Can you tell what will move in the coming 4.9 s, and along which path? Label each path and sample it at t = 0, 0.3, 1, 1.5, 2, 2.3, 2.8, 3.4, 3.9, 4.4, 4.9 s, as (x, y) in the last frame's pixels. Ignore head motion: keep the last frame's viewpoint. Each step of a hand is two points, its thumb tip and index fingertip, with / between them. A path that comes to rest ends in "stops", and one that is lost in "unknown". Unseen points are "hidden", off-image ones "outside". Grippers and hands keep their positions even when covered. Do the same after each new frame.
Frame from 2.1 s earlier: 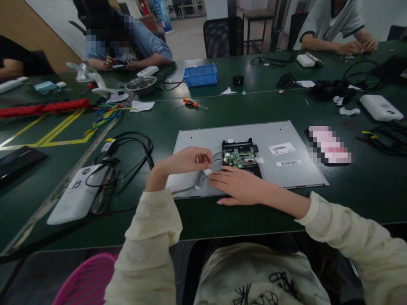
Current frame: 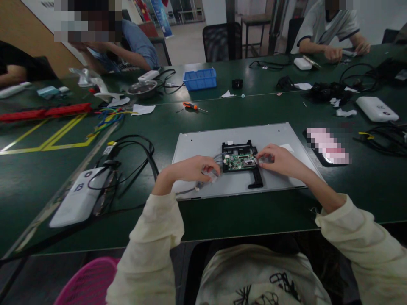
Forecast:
long white tape strip: (212, 175) (212, 175) (202, 160) stops
short white tape strip: (258, 161) (260, 159) (278, 147) stops
left hand: (212, 181)/(220, 178) (215, 176)/(215, 175) (204, 147)/(204, 144) (230, 139)/(229, 136) (231, 143)/(231, 142) (231, 144)/(230, 142) (230, 143)/(232, 139) (223, 135)/(225, 133) (209, 147)/(212, 144) (208, 146)/(206, 144) (209, 125)/(212, 127)
right hand: (261, 164)/(257, 160) (264, 159)/(263, 159) (274, 148)/(270, 143) (254, 170)/(244, 160) (252, 171)/(243, 162) (252, 171)/(242, 161) (251, 171)/(242, 162) (251, 170)/(242, 160) (271, 149)/(265, 142) (270, 153)/(264, 146) (186, 237)/(183, 216)

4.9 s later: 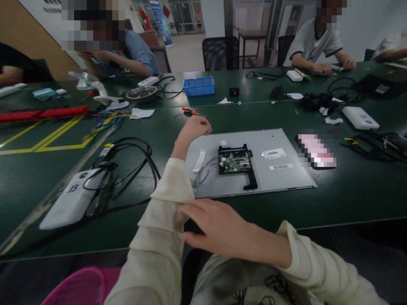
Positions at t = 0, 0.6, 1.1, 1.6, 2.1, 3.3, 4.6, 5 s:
short white tape strip: (270, 154) (270, 154) (269, 155) (268, 154) (266, 156) (258, 153) (260, 148) (253, 151)
left hand: (208, 130)/(210, 131) (166, 99)/(173, 101) (312, 221)/(300, 223) (341, 270)/(332, 268) (329, 277)/(319, 275) (220, 143)/(224, 140) (228, 140)/(228, 137) (253, 148)/(251, 149)
right hand: (183, 234)/(180, 214) outside (271, 153)/(268, 149) (264, 153)/(264, 153) (261, 154)/(260, 154) (254, 152)/(253, 152) (254, 146)/(255, 145) (250, 148)/(248, 147)

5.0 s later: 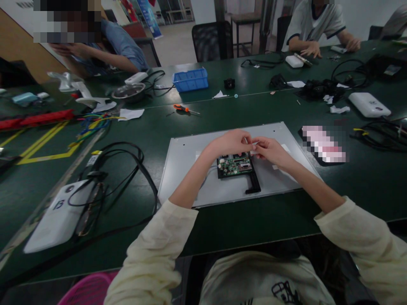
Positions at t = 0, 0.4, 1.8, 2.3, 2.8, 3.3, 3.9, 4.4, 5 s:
long white tape strip: (198, 157) (198, 157) (198, 157) (198, 157) (194, 165) (202, 177) (196, 181) (201, 182) (201, 181)
short white tape strip: (254, 151) (251, 153) (254, 161) stops
left hand: (253, 148)/(252, 148) (248, 151)/(250, 148) (244, 169)/(257, 168) (207, 158)/(210, 148) (194, 156)/(195, 155) (193, 169)/(194, 169) (192, 174)/(191, 172) (201, 178)/(198, 178) (196, 178)/(196, 179)
right hand: (250, 148)/(248, 146) (252, 154)/(246, 140) (257, 163)/(256, 163) (255, 154)/(254, 155) (253, 156)/(249, 158) (246, 162)/(238, 156) (214, 216)/(206, 196) stops

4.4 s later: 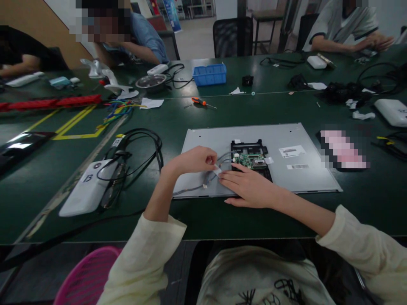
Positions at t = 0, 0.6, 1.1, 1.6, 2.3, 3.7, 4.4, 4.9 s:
long white tape strip: (217, 170) (218, 168) (220, 171) (217, 166) (214, 163) (207, 156) (211, 159) (211, 159)
short white tape strip: (269, 160) (269, 160) (269, 160) (269, 160) (266, 159) (271, 159) (291, 150) (291, 150)
left hand: (215, 167)/(212, 167) (210, 167)/(209, 168) (216, 171)/(210, 167) (218, 155)/(207, 160) (217, 152)/(214, 156) (204, 147)/(206, 149) (239, 137)/(238, 133) (238, 140)/(237, 139)
right hand: (225, 203)/(219, 184) (224, 205)/(219, 186) (227, 207)/(220, 189) (235, 186)/(226, 179) (269, 161)/(265, 157) (274, 159)/(275, 160) (257, 164)/(251, 155) (255, 166)/(248, 155)

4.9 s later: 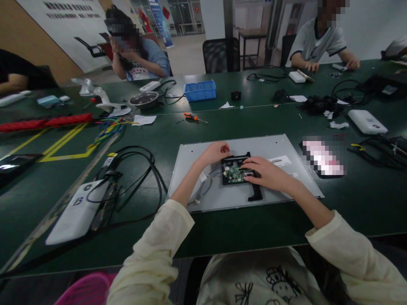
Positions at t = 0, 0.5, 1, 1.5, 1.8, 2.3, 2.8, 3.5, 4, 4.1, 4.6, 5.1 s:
short white tape strip: (277, 163) (277, 163) (277, 163) (277, 163) (277, 163) (277, 163) (277, 163) (277, 163) (277, 163) (277, 163) (266, 166) (267, 164)
left hand: (230, 154)/(229, 153) (229, 155)/(230, 153) (229, 155)/(230, 154) (222, 147)/(222, 147) (218, 142)/(219, 136) (211, 159)/(209, 149) (219, 158)/(220, 141) (228, 186)/(230, 155) stops
right hand: (246, 179)/(239, 169) (246, 179)/(240, 169) (246, 179)/(240, 169) (246, 179)/(240, 169) (246, 179)/(240, 168) (248, 181)/(242, 160) (249, 181)/(245, 155) (249, 182)/(245, 154) (261, 160)/(257, 146) (265, 157)/(261, 147) (266, 167)/(264, 167) (269, 162)/(264, 162)

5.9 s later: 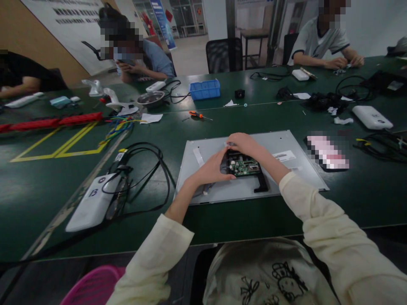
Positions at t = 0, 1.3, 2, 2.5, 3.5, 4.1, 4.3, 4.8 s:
right hand: (229, 147)/(227, 145) (235, 149)/(237, 152) (237, 152)/(234, 151) (266, 151)/(261, 146) (269, 156)/(264, 153) (272, 161)/(268, 156) (274, 160)/(270, 159) (270, 158)/(268, 155)

